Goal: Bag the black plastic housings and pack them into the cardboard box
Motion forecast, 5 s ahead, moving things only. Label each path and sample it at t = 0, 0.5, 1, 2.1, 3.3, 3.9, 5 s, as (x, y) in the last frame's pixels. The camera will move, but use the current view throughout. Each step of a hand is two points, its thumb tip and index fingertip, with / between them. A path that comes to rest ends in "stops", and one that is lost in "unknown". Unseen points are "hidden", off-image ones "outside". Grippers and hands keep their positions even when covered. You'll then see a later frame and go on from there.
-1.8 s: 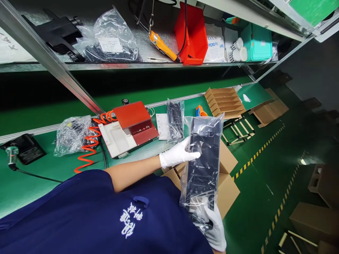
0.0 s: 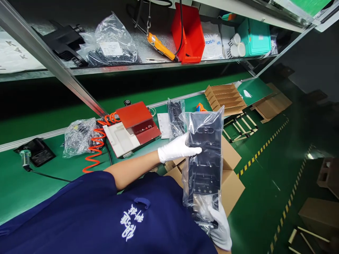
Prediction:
bagged black plastic housing: (204, 169) (206, 161) (210, 158) (202, 167) hidden (202, 168) (194, 167)
bagged black plastic housing: (176, 116) (176, 116) (176, 116) (176, 116) (176, 116) (176, 116) (188, 125)
left hand: (204, 151)/(204, 136) (205, 165)/(205, 142) (204, 184)/(207, 157) (194, 173)/(207, 159) (177, 161)/(169, 158) (174, 164)/(167, 162) unknown
right hand: (210, 205)/(204, 190) (211, 201)/(206, 186) (214, 198)/(211, 192) unknown

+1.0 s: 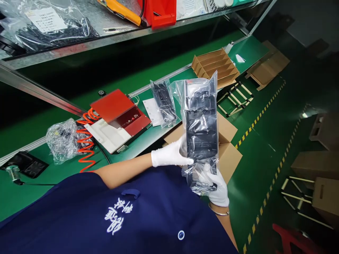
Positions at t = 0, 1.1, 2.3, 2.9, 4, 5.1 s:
bagged black plastic housing: (202, 135) (191, 146) hidden (200, 146) (189, 147) hidden
bagged black plastic housing: (164, 102) (164, 102) (164, 102) (164, 102) (175, 106) (196, 143)
left hand: (195, 162)/(197, 135) (178, 154)/(195, 136) (168, 145)/(162, 144) (167, 148)/(161, 147) unknown

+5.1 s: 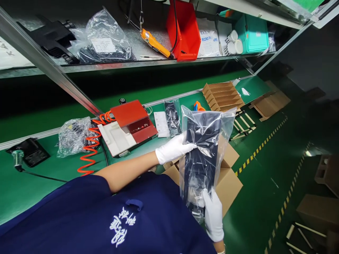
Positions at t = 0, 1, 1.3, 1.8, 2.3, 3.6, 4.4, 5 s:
bagged black plastic housing: (202, 162) (205, 167) (206, 162) (207, 169) (203, 175) (203, 177) (205, 155) (162, 186)
left hand: (200, 146)/(200, 136) (203, 153)/(202, 132) (203, 146)/(201, 133) (201, 151)/(200, 129) (201, 156)/(201, 133) (196, 168)/(197, 150) (192, 163)/(194, 146) (183, 166)/(198, 155)
right hand: (203, 187)/(200, 184) (205, 188)/(203, 188) (204, 187)/(201, 187) (204, 189)/(201, 187) (203, 193)/(200, 189) (201, 193)/(197, 186) (203, 193)/(209, 182) unknown

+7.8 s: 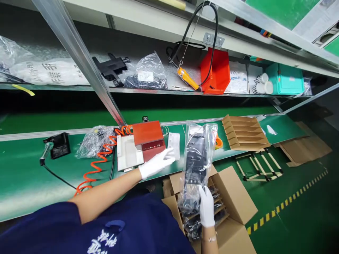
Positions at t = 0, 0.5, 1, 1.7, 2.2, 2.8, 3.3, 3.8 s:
bagged black plastic housing: (195, 168) (207, 205) (213, 235) (211, 245) (214, 228) (222, 223) (208, 214) (196, 208)
left hand: (177, 161)/(176, 151) (209, 186)/(209, 160) (216, 212)/(215, 179) (218, 222)/(214, 188) (207, 230)/(207, 197) outside/(206, 206) unknown
right hand: (200, 185)/(196, 185) (206, 248)/(203, 238) outside outside outside outside unknown

